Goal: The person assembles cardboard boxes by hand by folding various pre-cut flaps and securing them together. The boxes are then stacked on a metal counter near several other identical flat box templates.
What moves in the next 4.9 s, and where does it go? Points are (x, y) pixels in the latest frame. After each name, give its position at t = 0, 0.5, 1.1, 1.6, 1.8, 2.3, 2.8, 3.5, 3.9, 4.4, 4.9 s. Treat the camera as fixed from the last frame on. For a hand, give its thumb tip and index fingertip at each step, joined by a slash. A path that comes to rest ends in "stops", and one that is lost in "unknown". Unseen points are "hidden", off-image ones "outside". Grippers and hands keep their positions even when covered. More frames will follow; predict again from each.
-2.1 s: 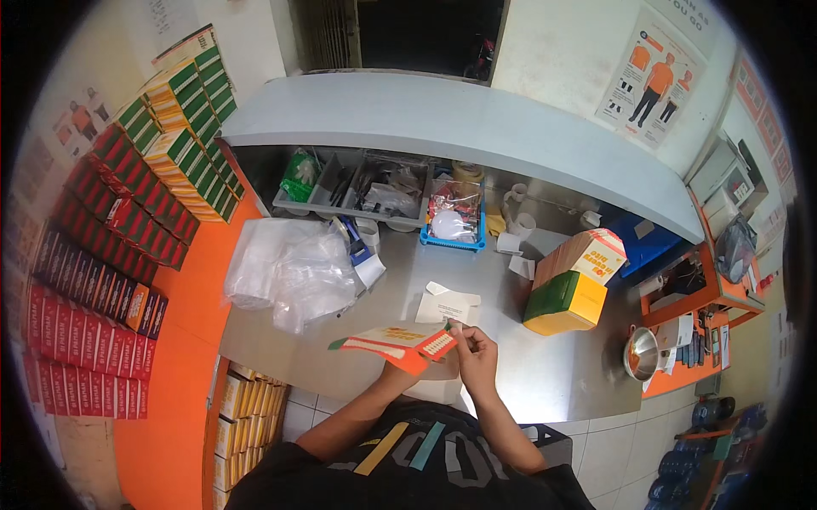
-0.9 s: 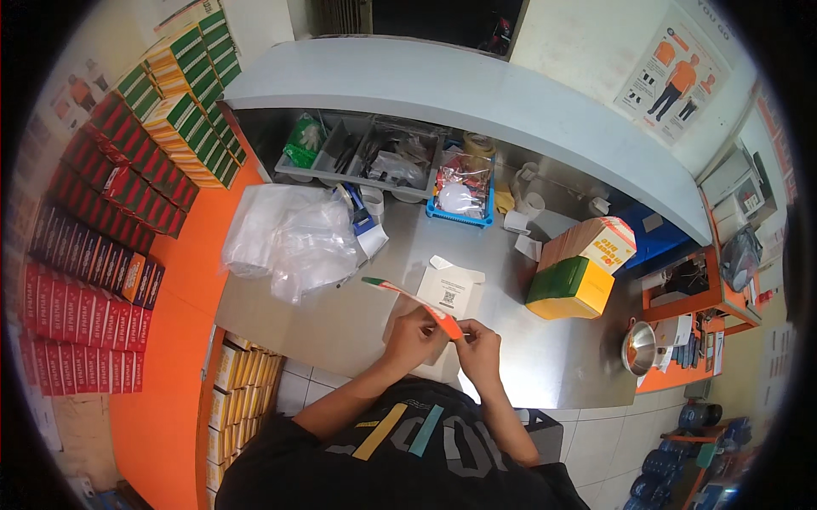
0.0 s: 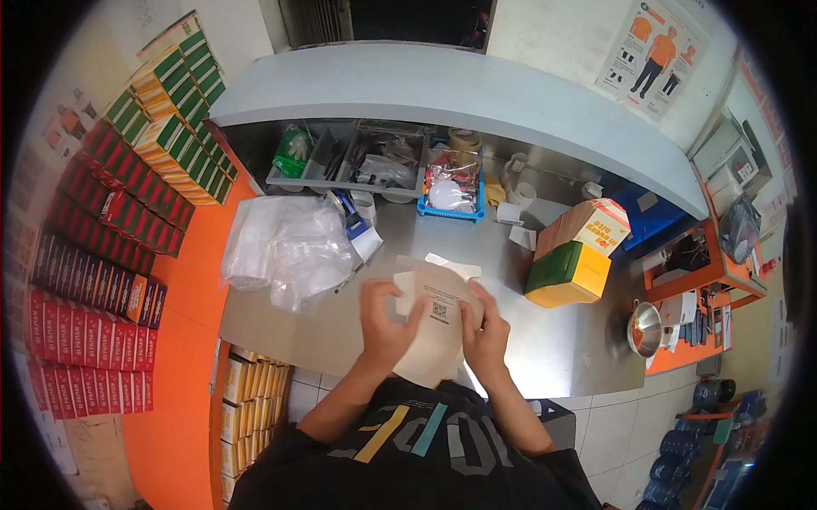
printed cardboard food box: (431, 325) (424, 330) (418, 334) (420, 337) (419, 328) (425, 311) (440, 330) (464, 354) (454, 332) (463, 324) (474, 326)
left hand: (408, 284)/(388, 271) (428, 302)/(424, 297) (431, 313)/(431, 305) (435, 311)/(438, 301) (436, 309)/(433, 300) (425, 303)/(414, 289) (438, 289)/(431, 283) (447, 300)/(444, 287) (452, 313)/(453, 299) (449, 305)/(450, 290) (457, 312)/(456, 292)
right hand: (465, 300)/(469, 283) (452, 308)/(452, 302) (449, 314)/(449, 309) (453, 307)/(453, 302) (445, 307)/(452, 298) (432, 305)/(441, 291) (451, 303)/(460, 296) (482, 300)/(472, 308) (480, 303)/(473, 301) (466, 308)/(464, 300) (469, 310)/(471, 302)

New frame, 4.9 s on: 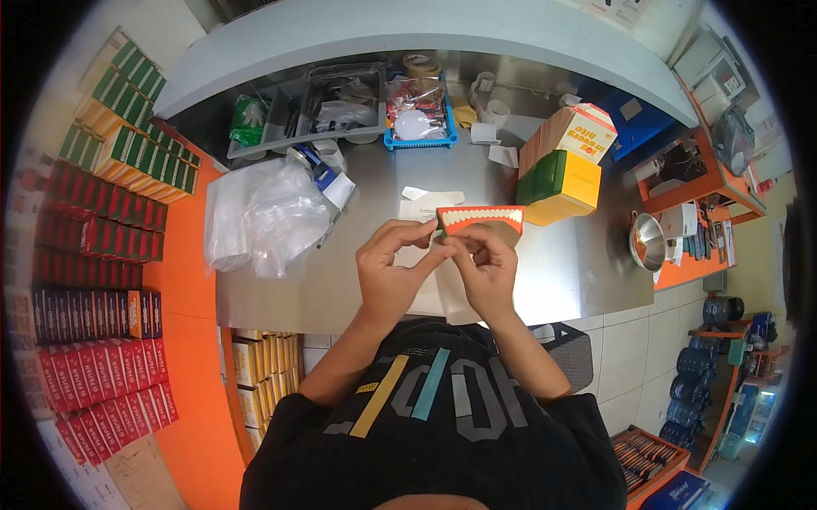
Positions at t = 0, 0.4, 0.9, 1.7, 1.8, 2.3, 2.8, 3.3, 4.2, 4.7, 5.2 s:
printed cardboard food box: (460, 255) (460, 258) (424, 288) (408, 229) (401, 228) (434, 237) (572, 195) (566, 170) stops
printed cardboard food box: (424, 208) (424, 208) (424, 208) (424, 208) (424, 208) (424, 208) (424, 208) (424, 208) (424, 208) (432, 254) (430, 228)
left hand: (439, 242)/(433, 220) (443, 236)/(438, 230) (416, 219)/(420, 217) (434, 256)/(417, 209) (426, 245)/(421, 217) (432, 240)/(438, 214) (465, 270)/(455, 179) (461, 278)/(459, 215) (400, 280)/(387, 259) (414, 285)/(397, 263) (420, 277)/(407, 244)
right hand: (450, 237)/(452, 228) (448, 238)/(443, 233) (454, 230)/(442, 225) (432, 258)/(433, 220) (430, 288)/(429, 231) (450, 290)/(470, 222) (580, 190)/(590, 172) (590, 152)/(601, 147) (520, 214)/(530, 202) (453, 289)/(469, 261) (472, 258)/(478, 239)

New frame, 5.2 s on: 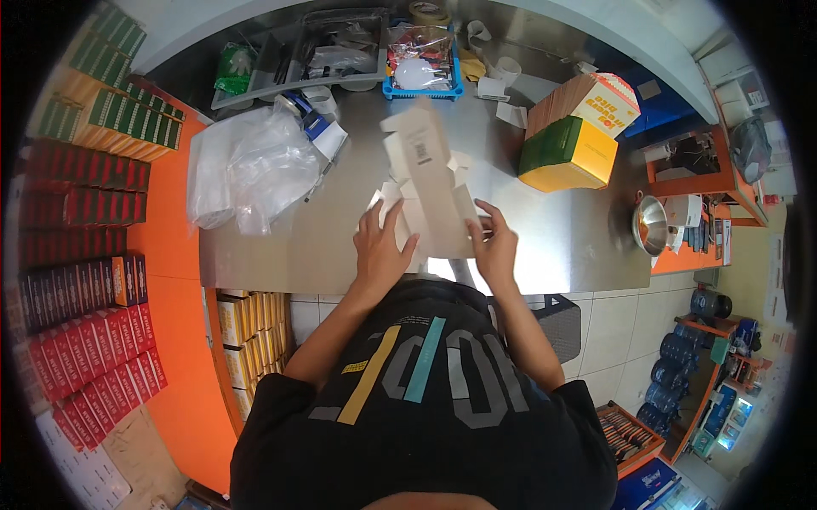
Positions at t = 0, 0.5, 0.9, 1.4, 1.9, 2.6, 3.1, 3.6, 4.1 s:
printed cardboard food box: (428, 185) (457, 213) (462, 200) (505, 188) (506, 183) (505, 192) (451, 196) (439, 197) (441, 211)
left hand: (413, 237)/(402, 201) (452, 202)/(448, 190) (424, 177)/(419, 176) (434, 178)/(432, 174) (426, 184)/(417, 173) (437, 180)/(428, 177) (395, 138)/(387, 140) (427, 168)/(421, 152) (437, 186)/(422, 178)
right hand: (471, 220)/(478, 200) (494, 193)/(492, 183) (473, 169)/(472, 161) (461, 197)/(461, 186) (449, 200)/(451, 183) (458, 184)/(463, 173) (476, 186)/(484, 156) (466, 176)/(474, 152) (465, 180)/(460, 183)

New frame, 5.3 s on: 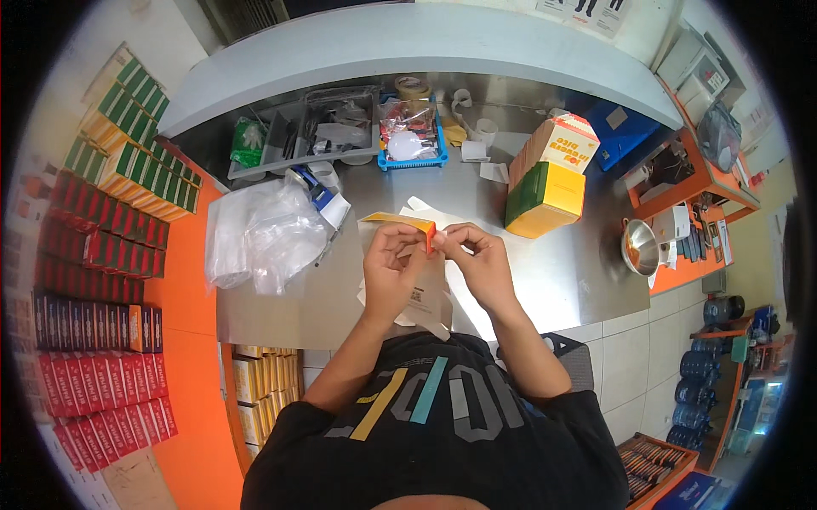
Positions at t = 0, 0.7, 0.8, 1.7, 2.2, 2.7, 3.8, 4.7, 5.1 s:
printed cardboard food box: (415, 261) (405, 251) (425, 252) (460, 281) (464, 268) (468, 265) (361, 258) (378, 281) (393, 264)
left hand: (425, 242)/(413, 224) (427, 248)/(413, 250) (421, 270)/(408, 268) (397, 258)/(401, 239) (400, 260)/(394, 246) (413, 267)/(406, 252) (408, 252)/(393, 248) (411, 275)/(404, 259) (414, 265)/(404, 259)
right hand: (438, 236)/(439, 245) (447, 233)/(449, 224) (453, 231)/(455, 222) (428, 273)/(429, 267) (430, 269)/(427, 270) (431, 276)/(433, 259) (425, 268)/(416, 249) (427, 261)/(426, 262) (422, 264)/(427, 262)

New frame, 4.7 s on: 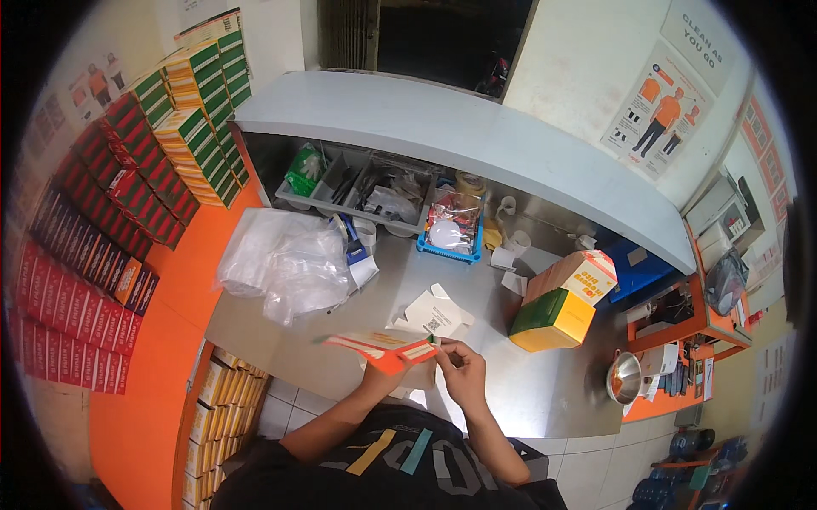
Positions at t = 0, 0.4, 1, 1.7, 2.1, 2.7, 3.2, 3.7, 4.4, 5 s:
printed cardboard food box: (386, 349) (405, 339) (425, 353) (417, 355) (410, 350) (410, 359) (407, 357) (429, 351) (438, 344) (450, 360)
left hand: (416, 354)/(415, 338) (425, 347)/(418, 339) (405, 326)/(400, 307) (428, 329)/(428, 326) (432, 332)/(426, 325) (421, 335)/(421, 330) (425, 335)/(429, 328) (398, 308)/(389, 297) (422, 330)/(420, 321) (431, 333)/(431, 325)
right hand: (437, 347)/(436, 347) (431, 348)/(435, 347) (446, 354)/(455, 341) (457, 339)/(458, 337) (444, 328)/(443, 329) (436, 331)/(437, 333) (435, 336)/(436, 334) (467, 329)/(472, 328) (439, 335)/(445, 329) (439, 343)/(441, 335)

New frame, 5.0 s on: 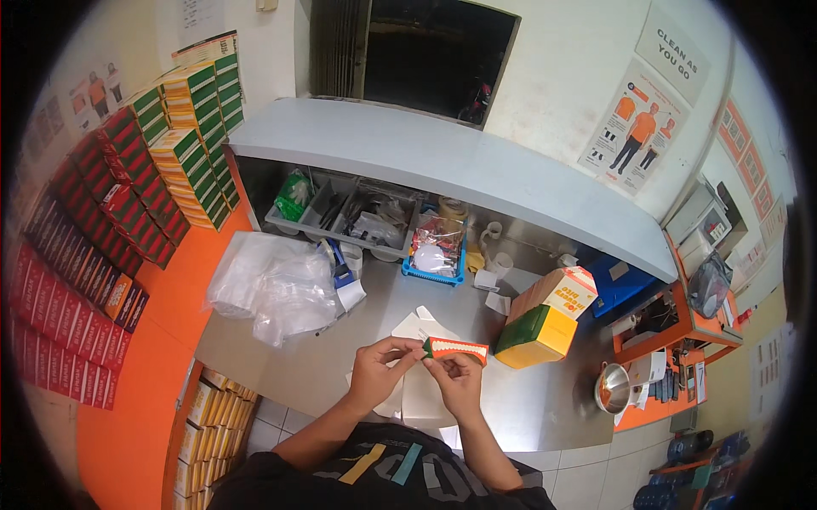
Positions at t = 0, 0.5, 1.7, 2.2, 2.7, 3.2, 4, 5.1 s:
printed cardboard food box: (437, 376) (438, 381) (430, 392) (414, 356) (404, 338) (425, 387) (549, 320) (558, 319)
left hand: (417, 351)/(418, 343) (426, 364)/(427, 350) (430, 351)/(429, 351) (406, 340)/(409, 339) (426, 367)/(417, 331) (419, 386)/(442, 358) (454, 411)/(477, 362) (386, 417)/(395, 385)
right hand: (425, 361)/(428, 353) (430, 361)/(431, 356) (463, 341)/(447, 351) (451, 357)/(438, 356) (421, 374)/(426, 352) (426, 389)/(446, 351) (544, 306)/(590, 308) (554, 320)/(576, 296)

